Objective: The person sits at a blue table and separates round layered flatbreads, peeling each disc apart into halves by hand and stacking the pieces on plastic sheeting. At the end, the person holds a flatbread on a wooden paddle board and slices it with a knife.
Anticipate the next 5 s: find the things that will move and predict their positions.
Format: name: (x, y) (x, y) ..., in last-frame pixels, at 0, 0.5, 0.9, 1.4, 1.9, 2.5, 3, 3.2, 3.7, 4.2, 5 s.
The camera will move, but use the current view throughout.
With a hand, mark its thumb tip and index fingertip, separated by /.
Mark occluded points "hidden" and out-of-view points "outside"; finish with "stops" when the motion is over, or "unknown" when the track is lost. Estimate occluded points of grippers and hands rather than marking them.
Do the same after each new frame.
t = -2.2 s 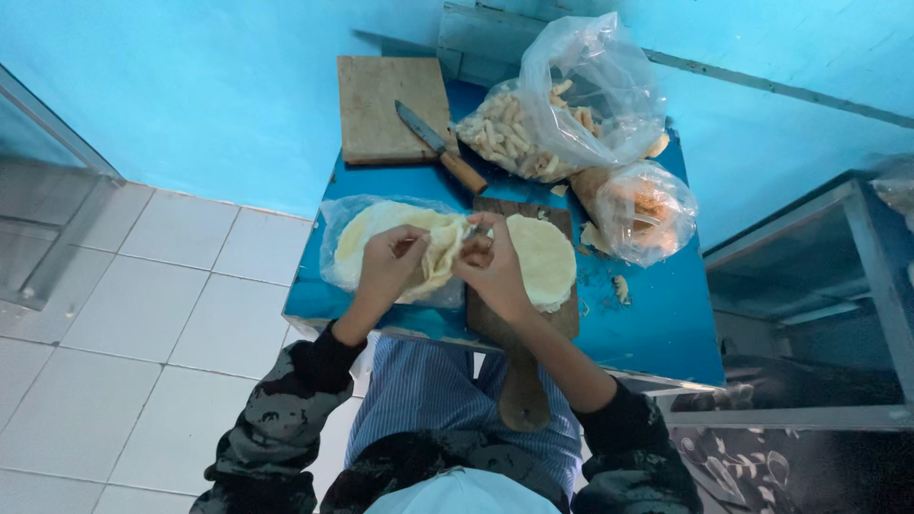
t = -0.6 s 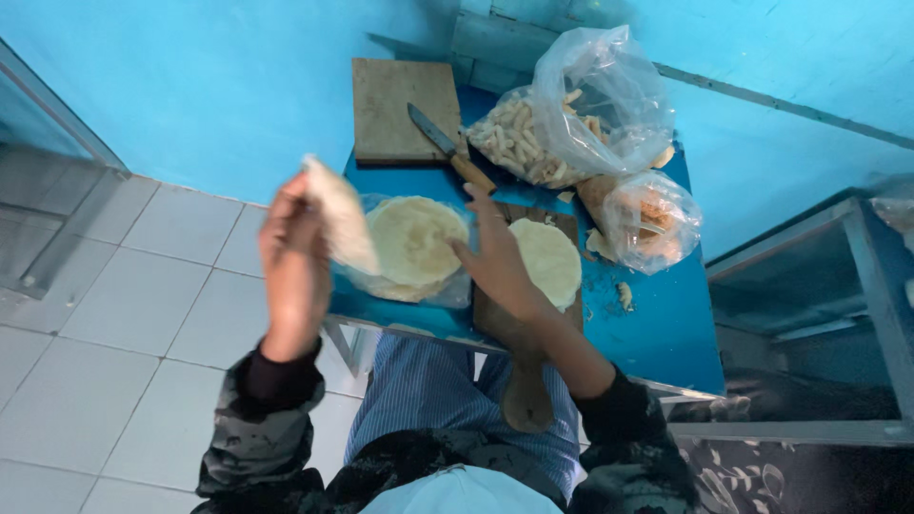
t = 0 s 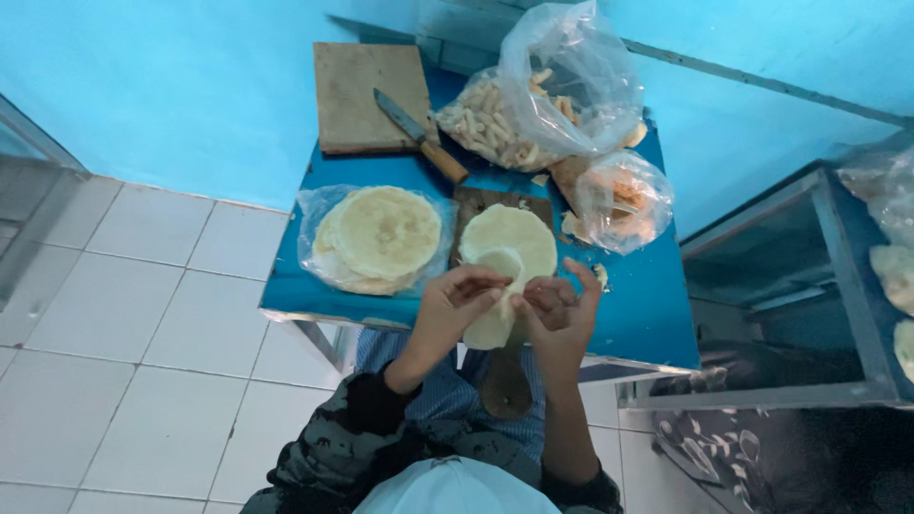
thin round flatbread sheet: (493, 297) (551, 290) (569, 307) (537, 316) (536, 339) (540, 348) (557, 333) (552, 333) (593, 328) (582, 324) (532, 253)
thin round flatbread sheet: hidden hidden hidden hidden hidden hidden (521, 334) (533, 333) (486, 294) (439, 244) (439, 244)
left hand: (495, 295)/(499, 279) (544, 323)/(539, 311) (549, 325)/(527, 315) (498, 295)/(495, 298) (536, 332)/(515, 322) (525, 326)/(512, 320) (486, 303)/(474, 313) (511, 326)/(494, 311) (432, 264)/(410, 261) (529, 297)/(528, 243) (501, 213)/(497, 211)
right hand: (515, 300)/(569, 261) (557, 321)/(598, 294) (545, 337)/(593, 297) (555, 328)/(578, 304) (526, 336)/(557, 300) (533, 343)/(566, 291) (577, 328)/(609, 304) (568, 333)/(595, 308) (638, 324)/(662, 316) (591, 322)/(608, 290) (546, 235)/(560, 195)

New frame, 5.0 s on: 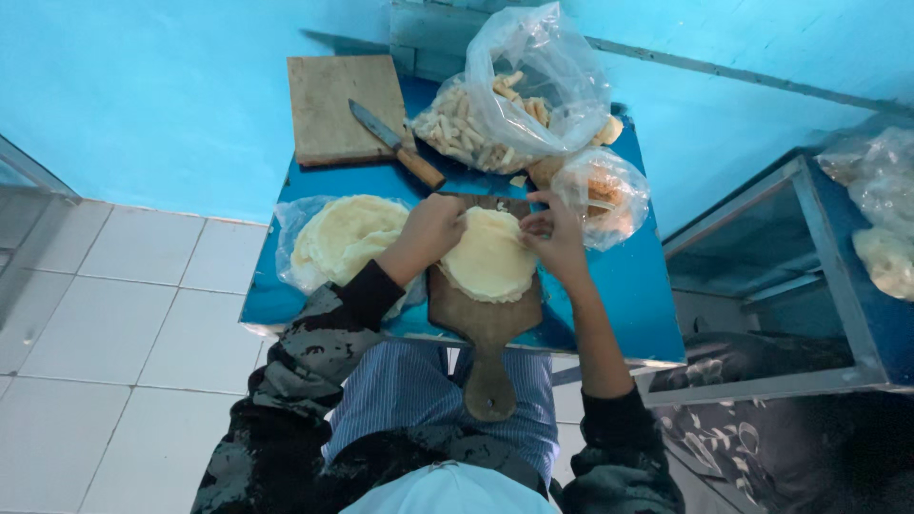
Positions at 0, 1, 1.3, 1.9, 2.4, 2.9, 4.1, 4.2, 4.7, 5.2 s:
thin round flatbread sheet: (367, 243) (367, 243) (394, 262) (380, 275) (460, 285) (493, 252) stops
thin round flatbread sheet: hidden hidden hidden hidden hidden hidden (375, 238) (378, 232) (350, 217) (322, 180)
left hand: (470, 216)/(466, 214) (444, 232)/(437, 219) (404, 270)/(386, 253) (396, 244)/(392, 231) (450, 265)/(440, 252) (487, 217)/(488, 195) (380, 235)/(374, 230) (374, 224)/(367, 221) (332, 178)/(326, 175) (290, 119)/(288, 122)
right hand: (519, 236)/(529, 195) (518, 287)/(522, 245) (523, 291)/(517, 267) (452, 257)/(453, 227) (493, 266)/(501, 218) (521, 233)/(535, 189) (496, 298)/(504, 275) (471, 287)/(481, 257) (394, 260)/(358, 233) (415, 276)/(373, 249)

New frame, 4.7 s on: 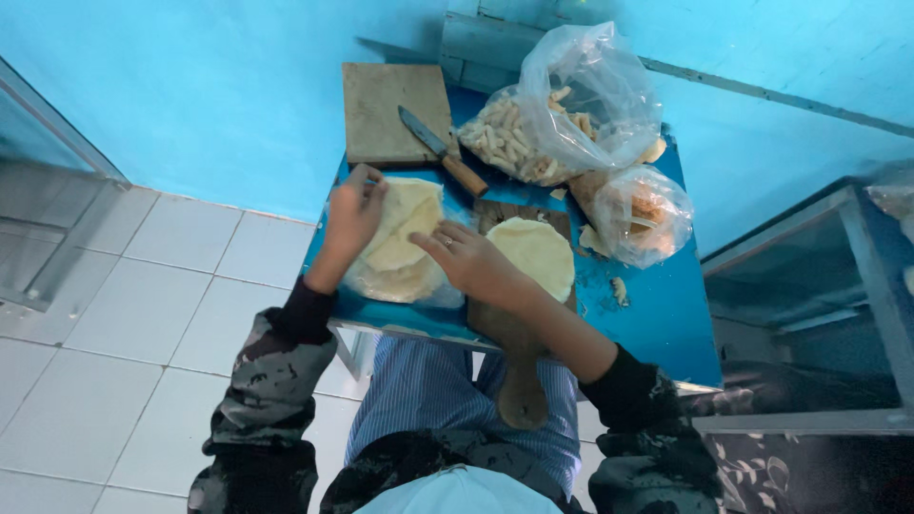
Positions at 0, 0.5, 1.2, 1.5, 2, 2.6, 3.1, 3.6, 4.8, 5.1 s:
thin round flatbread sheet: (400, 218) (378, 181) (524, 278) (560, 362) (537, 348) (541, 350) (540, 351) (539, 348) (534, 362) (535, 372)
left hand: (387, 180)/(381, 177) (354, 121)/(352, 124) (510, 255)/(519, 246) (542, 311)/(549, 282) (525, 342)/(524, 332) (529, 364)/(528, 356) (530, 359)/(527, 354) (531, 358)/(521, 351) (523, 348)/(512, 333) (539, 359)/(528, 348)
right hand: (442, 263)/(411, 234) (459, 279)/(422, 250) (519, 324)/(574, 291) (602, 348)/(630, 304) (566, 350)/(610, 325) (535, 380)/(577, 343) (552, 370)/(589, 335) (551, 364)/(579, 336) (561, 354)/(599, 330) (551, 369)/(582, 342)

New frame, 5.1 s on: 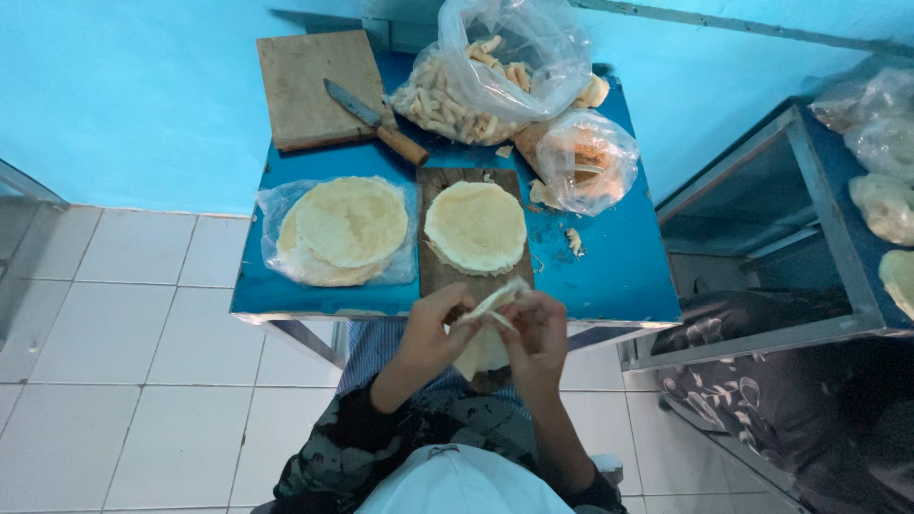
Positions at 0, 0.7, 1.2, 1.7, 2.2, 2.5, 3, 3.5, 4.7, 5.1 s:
thin round flatbread sheet: (486, 331) (482, 335) (483, 324) (538, 312) (503, 362) (504, 193) (475, 213) (480, 217) (560, 229) (515, 197)
thin round flatbread sheet: hidden hidden hidden (389, 278) (341, 234) stops
left hand: (487, 317)/(475, 309) (479, 321)/(470, 317) (487, 335)/(476, 307) (357, 237)/(358, 238) (483, 342)/(497, 307) (469, 189)/(467, 184) (445, 243)/(447, 240) (461, 215)/(459, 211) (495, 206)/(499, 180) (487, 188)/(479, 177)
right hand: (502, 326)/(528, 295) (489, 334)/(519, 288) (486, 327)/(515, 279) (574, 297)/(603, 272) (529, 337)/(529, 287) (542, 189)/(558, 149) (504, 248)/(500, 237) (515, 220)/(514, 211) (579, 213)/(593, 161) (552, 168)/(562, 126)

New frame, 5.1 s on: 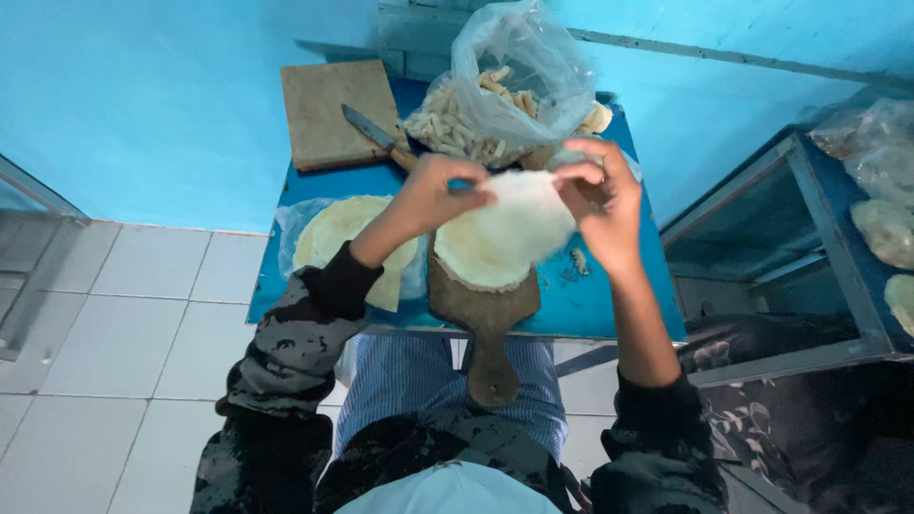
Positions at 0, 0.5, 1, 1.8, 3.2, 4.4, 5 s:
thin round flatbread sheet: (523, 216) (486, 229) (502, 206) (498, 180) (483, 244) stops
thin round flatbread sheet: (383, 271) (383, 271) (383, 271) (383, 271) (374, 253) (476, 341) (473, 329)
left hand: (496, 207)/(488, 196) (458, 252)/(460, 251) (475, 194)/(472, 191) (488, 145)/(480, 143) (381, 286)/(379, 251) (468, 313)/(474, 314) (475, 331)/(480, 323)
right hand: (558, 189)/(567, 150) (522, 262)/(513, 254) (539, 201)/(543, 184) (530, 164)/(542, 135) (544, 304)/(540, 287) (480, 341)/(534, 286) (483, 350)/(516, 309)

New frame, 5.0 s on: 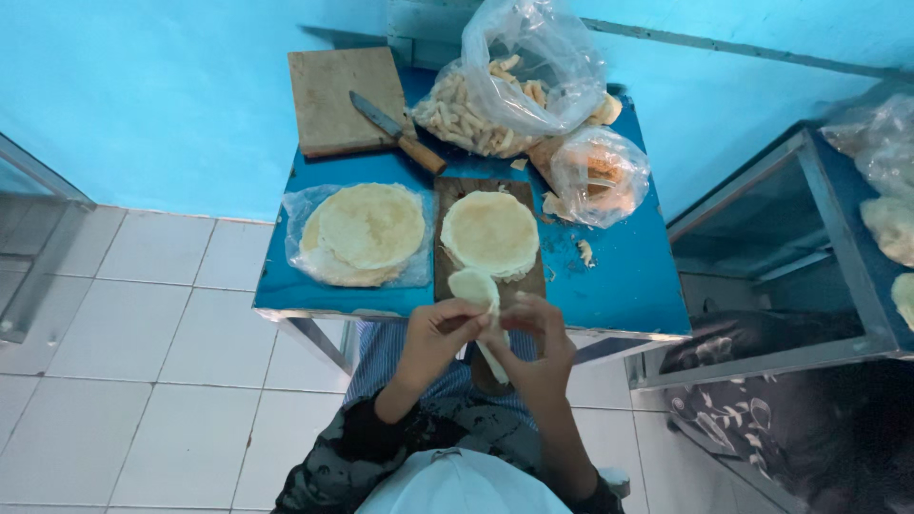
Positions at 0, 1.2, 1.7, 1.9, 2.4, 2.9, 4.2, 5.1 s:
thin round flatbread sheet: (481, 314) (498, 324) (492, 341) (487, 353) (495, 346) (508, 320) (502, 345) (491, 232)
thin round flatbread sheet: hidden hidden hidden hidden hidden (473, 317) (378, 226) (378, 226)
left hand: (480, 320)/(485, 312) (475, 310)/(462, 306) (488, 331)/(480, 314) (494, 345)/(490, 335) (505, 353)/(495, 326) (474, 322)/(464, 313) (493, 335)/(500, 309) (473, 187)/(477, 177)
right hand: (488, 338)/(523, 297) (529, 321)/(555, 295) (510, 334)/(537, 293) (509, 341)/(531, 304) (495, 350)/(528, 294) (519, 333)/(541, 288) (532, 312)/(530, 277) (520, 210)/(530, 166)

